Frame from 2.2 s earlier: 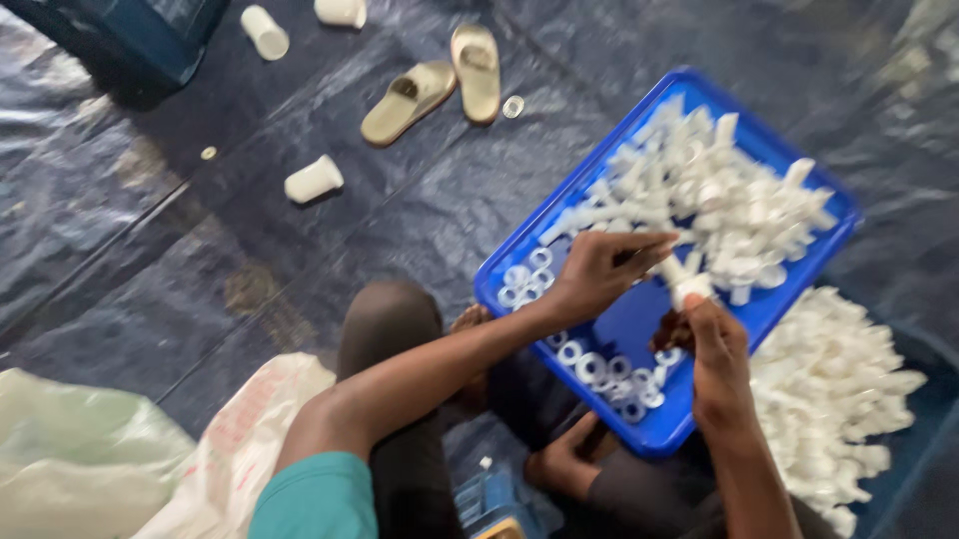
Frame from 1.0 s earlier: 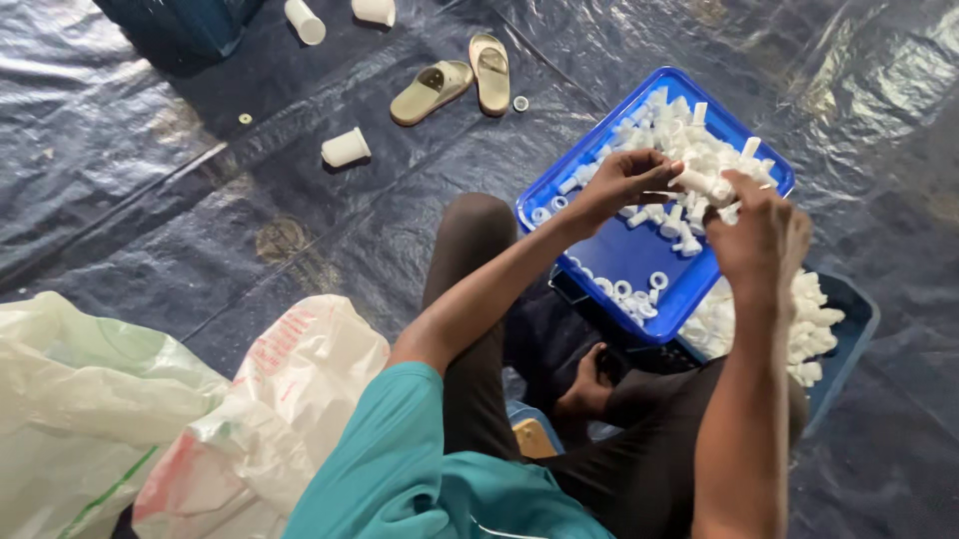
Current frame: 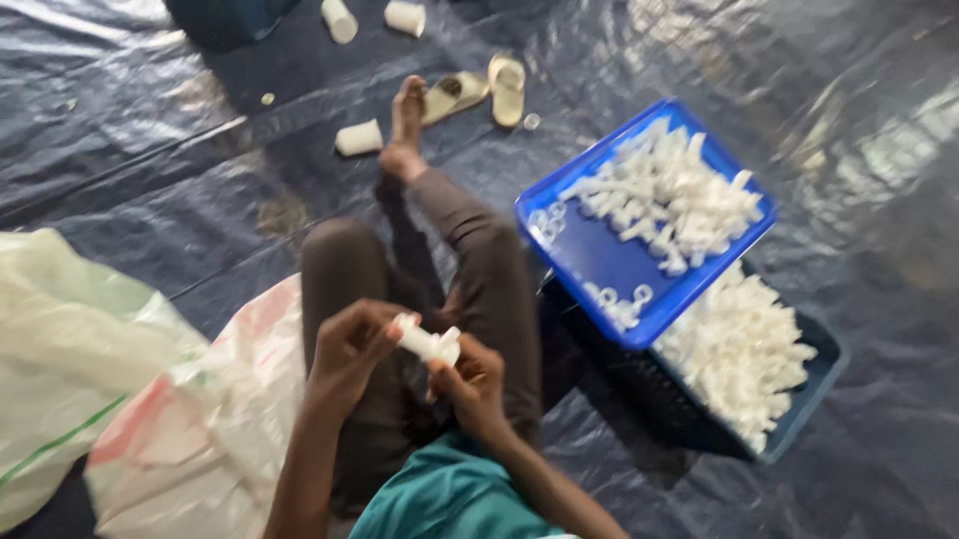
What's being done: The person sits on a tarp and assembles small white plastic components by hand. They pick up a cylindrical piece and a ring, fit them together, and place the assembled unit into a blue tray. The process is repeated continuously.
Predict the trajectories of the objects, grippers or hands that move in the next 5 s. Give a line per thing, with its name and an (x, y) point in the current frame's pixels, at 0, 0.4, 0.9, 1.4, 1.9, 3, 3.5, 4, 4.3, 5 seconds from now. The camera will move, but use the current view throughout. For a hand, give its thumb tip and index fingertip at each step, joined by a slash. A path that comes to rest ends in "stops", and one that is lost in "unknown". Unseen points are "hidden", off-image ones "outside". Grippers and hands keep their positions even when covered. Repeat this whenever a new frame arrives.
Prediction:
white plastic tap body: (429, 343) (407, 329) (411, 341) (412, 271) (391, 296) (383, 310) (377, 296) stops
left hand: (400, 326)/(400, 331) (374, 320)/(381, 323) (402, 309)/(417, 322) (404, 257)/(413, 256) (381, 270)/(391, 281) (356, 293)/(353, 310) (355, 272)/(369, 282) (346, 281)/(357, 280) (350, 287)/(362, 292) (360, 276)/(364, 269)
right hand: (434, 361)/(433, 350) (489, 284)/(447, 267) (718, 159)/(637, 88) (450, 249)/(431, 253) (391, 309)/(397, 297) (392, 320)/(376, 293) (382, 308)/(379, 284) (388, 297)/(377, 290) (390, 292)/(383, 292) (383, 299)/(381, 287)

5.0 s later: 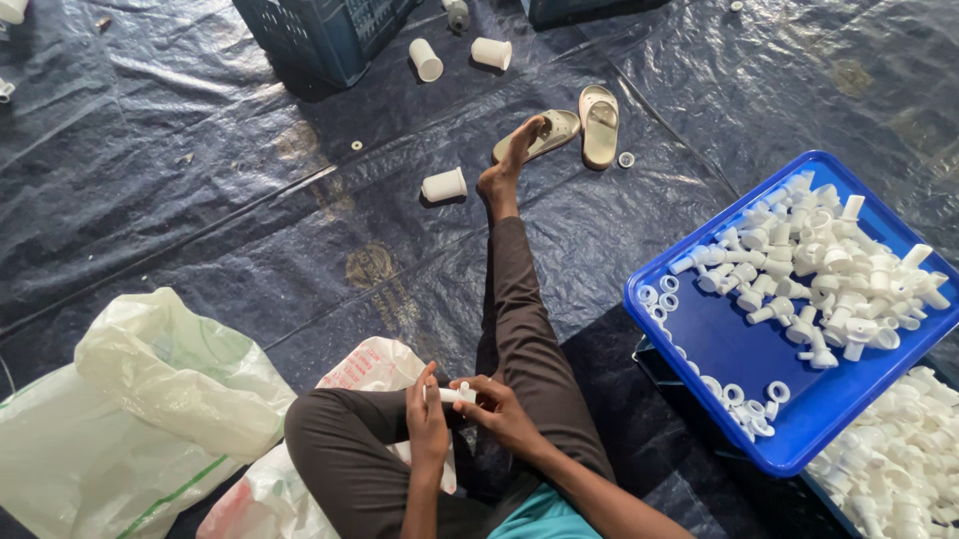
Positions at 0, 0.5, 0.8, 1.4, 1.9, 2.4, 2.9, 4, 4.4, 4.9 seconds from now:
white plastic tap body: (454, 395) (454, 379) (453, 373) (445, 381) (451, 383) (456, 386) (467, 395) (462, 392) stops
small white plastic ring: (426, 395) (426, 367) (424, 363) (419, 380) (433, 378) (433, 378) hidden (439, 385) stops
left hand: (431, 380)/(434, 364) (421, 373)/(424, 359) (413, 365)/(425, 357) (405, 372)/(420, 364) (427, 378)/(437, 370) (434, 381)/(431, 372) (451, 384)/(449, 379) (443, 382)/(440, 373) stops
right hand: (458, 407)/(453, 389) (460, 390)/(459, 367) (457, 382)/(455, 363) (449, 390)/(444, 377) (452, 393)/(448, 377) (455, 399)/(451, 382) (470, 384)/(467, 384) (461, 412)/(458, 371) (459, 407)/(457, 375) (459, 403)/(464, 374)

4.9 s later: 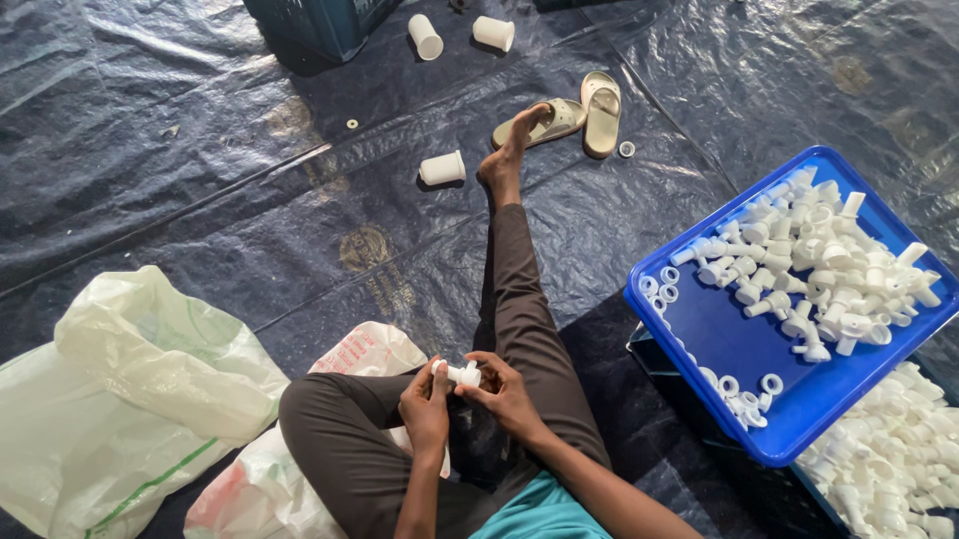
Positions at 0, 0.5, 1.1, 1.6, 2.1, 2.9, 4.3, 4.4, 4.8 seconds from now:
white plastic tap body: (463, 376) (449, 378) (458, 372) (450, 375) (452, 368) (455, 366) (444, 369) stops
left hand: (443, 367)/(437, 358) (427, 365)/(426, 361) (438, 364)/(433, 355) (428, 364)/(425, 357) (430, 362)/(428, 352) (427, 362)/(429, 351) (412, 361)/(424, 345) stops
right hand: (461, 391)/(466, 362) (458, 397)/(458, 370) (477, 362)/(467, 391) (462, 394)/(455, 361) (464, 389)/(464, 359) (472, 367)/(462, 371) (463, 370)/(455, 362) (467, 364)/(457, 365) (460, 377)/(455, 358)

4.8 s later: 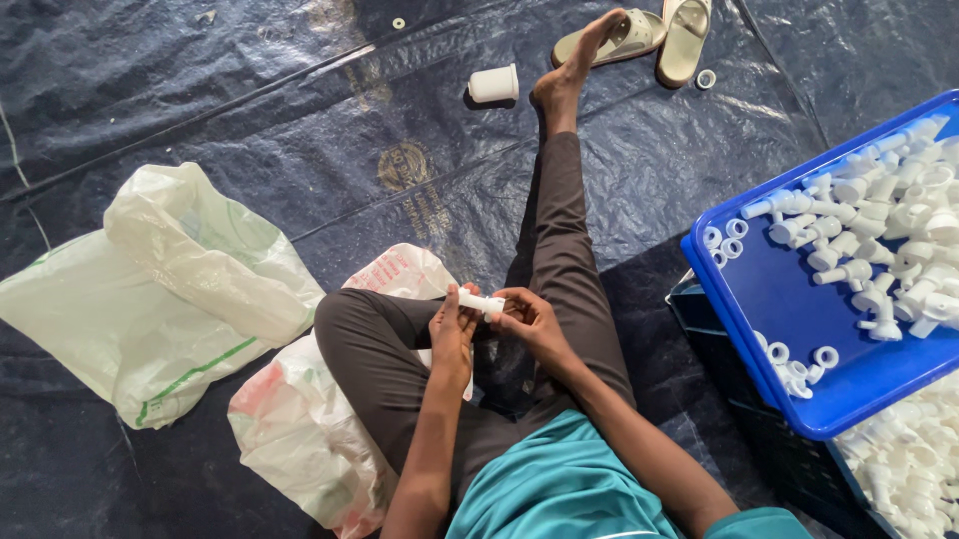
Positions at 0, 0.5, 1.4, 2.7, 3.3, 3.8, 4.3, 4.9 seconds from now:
left hand: (449, 291)/(470, 288) (454, 296)/(478, 297) (471, 294)/(467, 279) (473, 297)/(465, 278) (460, 295)/(452, 291) (464, 296)/(454, 285) (455, 296)/(458, 293) (448, 300)/(456, 304)

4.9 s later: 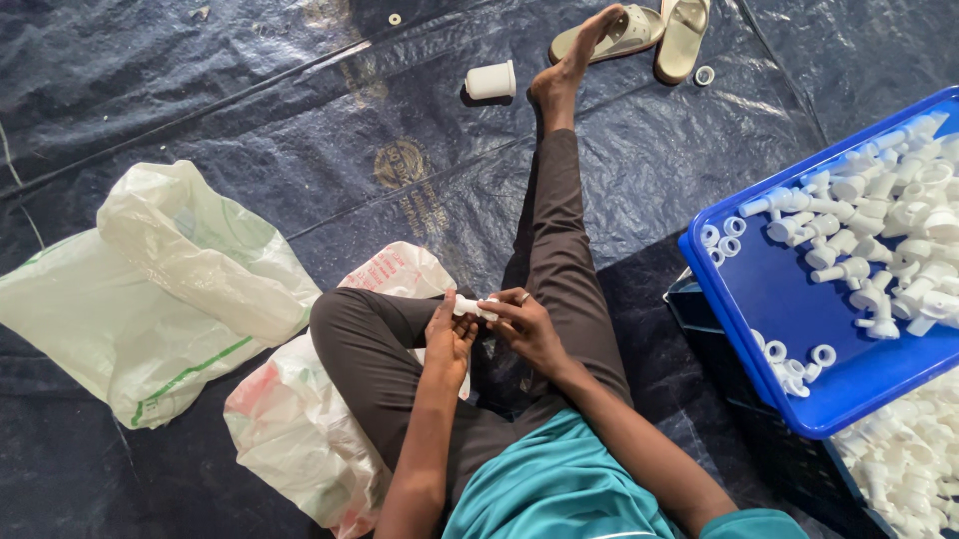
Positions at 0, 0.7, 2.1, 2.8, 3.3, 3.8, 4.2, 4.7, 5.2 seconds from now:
white plastic tap body: (475, 308) (481, 302) (496, 300) (524, 333) (583, 361) (605, 362) (557, 313) (546, 306) (548, 309)
left hand: (448, 295)/(456, 299) (457, 296)/(458, 289) (478, 291)/(472, 299) (503, 320)/(495, 318) (564, 349)/(555, 347) (587, 344)/(581, 343) (536, 299)/(534, 301) (523, 287)/(521, 293) (529, 291)/(526, 294)
right hand: (491, 323)/(479, 303) (492, 320)/(489, 291) (512, 299)/(511, 284) (552, 315)/(525, 335) (640, 376)/(593, 408) (646, 360)/(597, 375) (573, 325)/(563, 329) (541, 318)/(543, 307) (550, 327)/(544, 316)

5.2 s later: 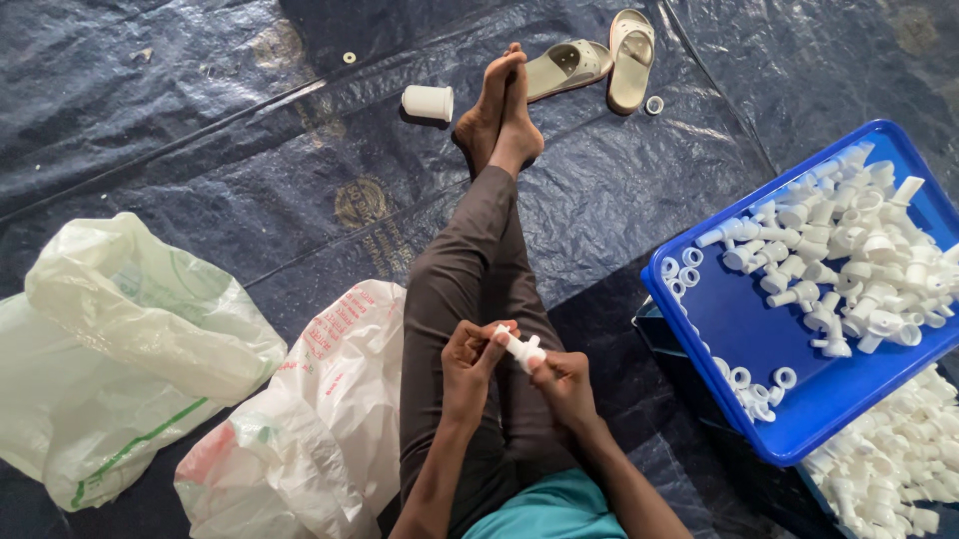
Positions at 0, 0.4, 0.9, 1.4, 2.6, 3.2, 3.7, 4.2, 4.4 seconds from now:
white plastic tap body: (521, 349) (514, 346) (514, 347) (516, 339) (506, 361) (507, 365) (511, 368) (517, 381) (524, 388)
left hand: (502, 333)/(498, 335) (489, 325)/(487, 332) (490, 327)/(489, 332) (491, 328)/(489, 336) (485, 330)/(505, 321) (487, 332)/(497, 317) (490, 334)/(501, 325) (505, 338)/(515, 341) (513, 349)/(522, 350)
right hand: (524, 366)/(518, 353) (519, 370)/(529, 342) (521, 373)/(533, 344) (514, 375)/(525, 353) (508, 378)/(520, 353) (507, 386)/(519, 359) (520, 360)/(507, 369) (535, 364)/(520, 392) (530, 371)/(553, 417)

